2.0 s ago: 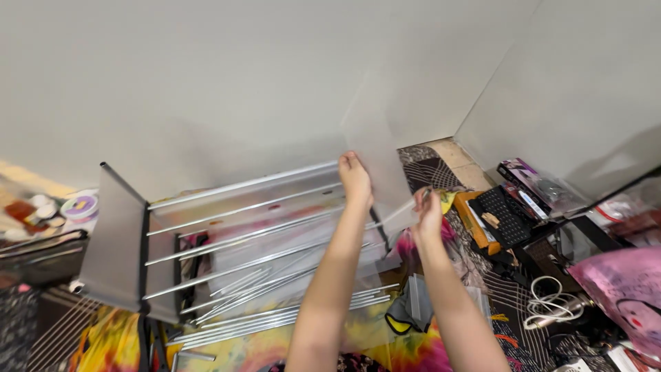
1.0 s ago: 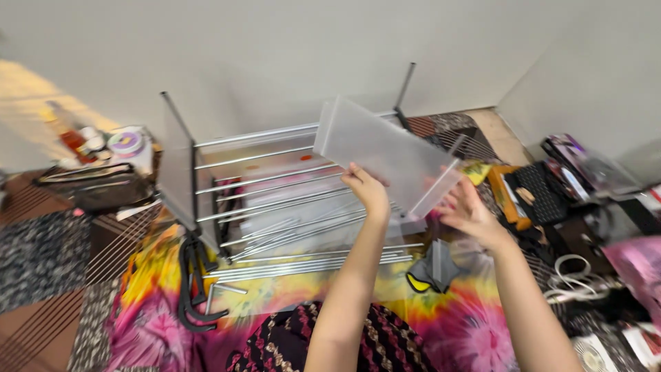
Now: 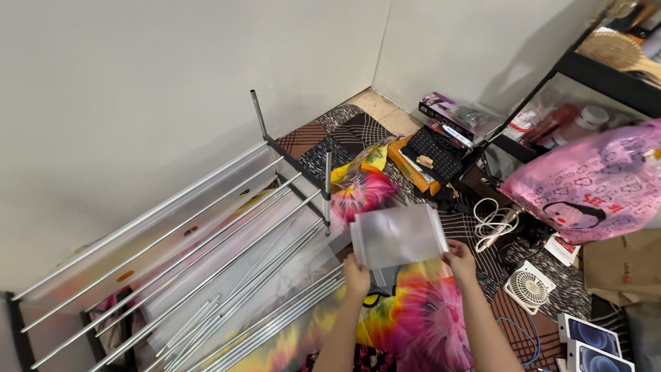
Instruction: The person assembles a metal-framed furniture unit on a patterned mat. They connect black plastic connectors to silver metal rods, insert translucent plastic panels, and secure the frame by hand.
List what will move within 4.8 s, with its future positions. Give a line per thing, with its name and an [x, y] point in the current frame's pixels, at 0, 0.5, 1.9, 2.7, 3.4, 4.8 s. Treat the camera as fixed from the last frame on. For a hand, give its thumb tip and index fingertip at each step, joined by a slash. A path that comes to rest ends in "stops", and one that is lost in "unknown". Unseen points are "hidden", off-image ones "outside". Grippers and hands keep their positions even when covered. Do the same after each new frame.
translucent plastic panel: [399, 237] [409, 259] [376, 287] stops
translucent plastic panel: hidden hidden outside outside [72, 290] [176, 182]
metal rack frame: [176, 258] [176, 258] [196, 265] [202, 253] [207, 250] [232, 259]
left hand: [362, 264]/[358, 253] [383, 283]/[372, 264] outside outside [129, 350]/[41, 360] outside/[4, 277]
right hand: [440, 249]/[444, 234] [449, 264]/[449, 253] [205, 299]/[188, 279] [224, 290]/[209, 276] [76, 360]/[76, 325] [145, 139]/[174, 105]

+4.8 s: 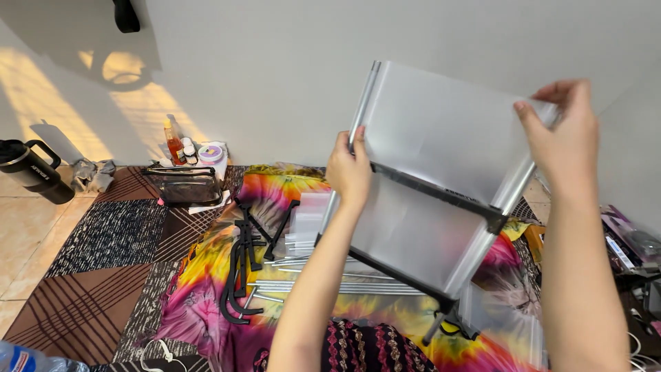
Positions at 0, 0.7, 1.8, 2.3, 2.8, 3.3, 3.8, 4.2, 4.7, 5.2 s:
translucent plastic panel: [454, 139] [479, 146] [438, 129] [405, 103] [419, 102] [451, 90] [459, 124] [442, 139] [424, 117] [415, 107]
metal rack frame: [429, 212] [440, 204] [411, 196] [388, 178] [387, 185] [409, 184] [412, 203] [404, 212] [389, 201] [380, 192]
left hand: [361, 127]/[355, 140] [376, 140]/[378, 147] [345, 132]/[349, 137] [463, 190]/[413, 144] [438, 199]/[419, 153] [384, 129]/[350, 109] [358, 151]/[351, 141] [346, 163]/[342, 155] [330, 147]/[327, 143] [457, 206]/[425, 175]
right hand: [518, 101]/[547, 91] [416, 72]/[411, 76] [478, 89]/[492, 77] [481, 81]/[479, 102] [497, 83]/[495, 97] [541, 59]/[533, 72] [399, 58]/[412, 49] [396, 60]/[402, 67] [469, 45]/[505, 29] [496, 90]/[490, 108]

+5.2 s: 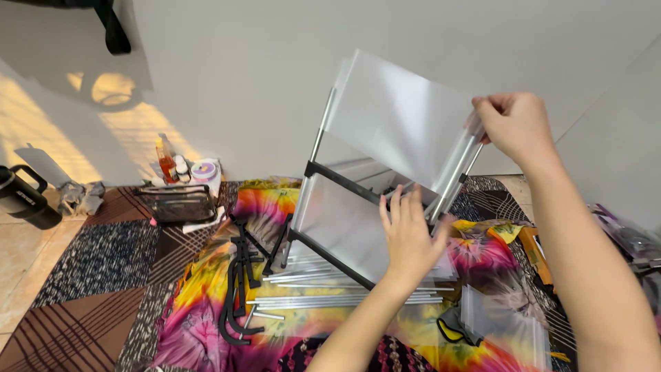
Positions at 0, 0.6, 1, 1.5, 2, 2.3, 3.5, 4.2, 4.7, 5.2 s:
translucent plastic panel: [401, 122] [406, 119] [406, 128] [413, 119] [419, 135] [413, 149] [427, 198] [490, 296] [515, 339] [510, 329]
metal rack frame: [372, 207] [374, 207] [374, 222] [375, 223] [366, 220] [352, 215] [336, 212] stops
left hand: [447, 218]/[414, 188] [439, 225]/[432, 217] [340, 186]/[312, 171] [317, 158]/[317, 166] [299, 156]/[295, 162] [411, 212]/[391, 188] [333, 226]/[302, 212] [452, 282]/[451, 279] [480, 333]/[472, 317] [454, 315]/[450, 307]
right hand: [477, 103]/[472, 120] [404, 80]/[424, 58] [380, 77]/[382, 79] [390, 66]/[395, 69] [439, 129]/[455, 132] [417, 122]/[422, 140] [484, 186]/[479, 183] [538, 323]/[540, 316] [546, 353]/[548, 347] [547, 346]/[558, 362]

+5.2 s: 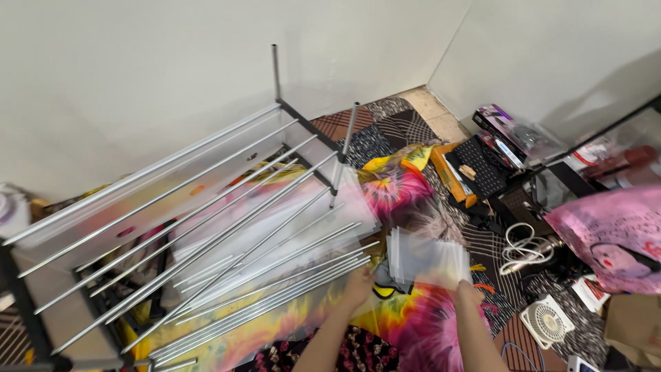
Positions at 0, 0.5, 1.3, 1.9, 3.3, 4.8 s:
metal rack frame: [186, 232] [190, 220] [212, 259] [211, 264] [211, 247] [209, 247]
short silver metal rod: [350, 129] [350, 129] [350, 129] [390, 218] [393, 208] [388, 207]
left hand: [377, 271]/[372, 262] [208, 229]/[187, 219] [195, 301]/[176, 304] [323, 254]/[303, 250] [343, 243]/[321, 252] [337, 240]/[315, 248]
right hand: [461, 270]/[471, 278] [292, 194]/[286, 176] [279, 272]/[283, 261] [399, 202]/[393, 200] [386, 189]/[390, 212] [383, 190]/[379, 204]

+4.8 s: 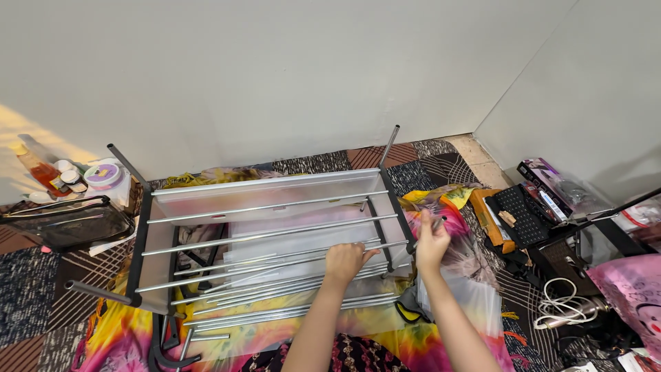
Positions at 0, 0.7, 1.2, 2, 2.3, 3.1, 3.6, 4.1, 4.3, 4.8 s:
short silver metal rod: [431, 230] [433, 229] [438, 232] [438, 233] [435, 231] [525, 206] [457, 223] [469, 217] [462, 219] [473, 222]
left hand: [380, 251]/[358, 255] [383, 251]/[361, 256] [384, 252]/[362, 256] [383, 257]/[362, 260] [383, 254]/[361, 258] [382, 259]/[361, 260] [396, 246]/[383, 232] [416, 230]/[399, 199] [424, 236]/[407, 206] [377, 200]/[351, 184]
right hand: [430, 213]/[424, 225] [432, 216]/[428, 222] [436, 217]/[450, 233] [432, 218]/[451, 233] [436, 208]/[439, 228] [498, 186]/[508, 205] [457, 201]/[467, 222] [483, 192]/[486, 221] [480, 197]/[479, 224] [500, 201]/[492, 228]

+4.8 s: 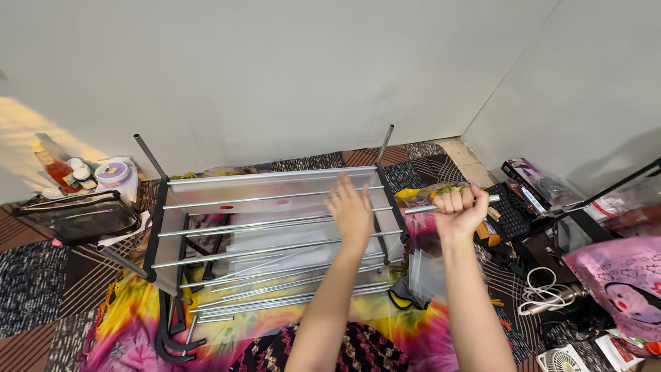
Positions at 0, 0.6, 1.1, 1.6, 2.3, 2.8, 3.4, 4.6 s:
short silver metal rod: [451, 205] [374, 202] [247, 269] [217, 317] [249, 295] [262, 290] [249, 281] [155, 341]
left hand: [367, 188]/[343, 173] [344, 198]/[336, 201] [221, 253]/[227, 248] [195, 318]/[192, 318] [223, 307]/[211, 300] [245, 296]/[241, 299] [229, 283]/[220, 281] outside
right hand: [473, 185]/[468, 209] [409, 198]/[408, 200] [273, 289]/[270, 284] [234, 316]/[234, 311] [273, 287]/[272, 283] [274, 277]/[274, 272] [271, 285]/[270, 281] [181, 313]/[183, 308]

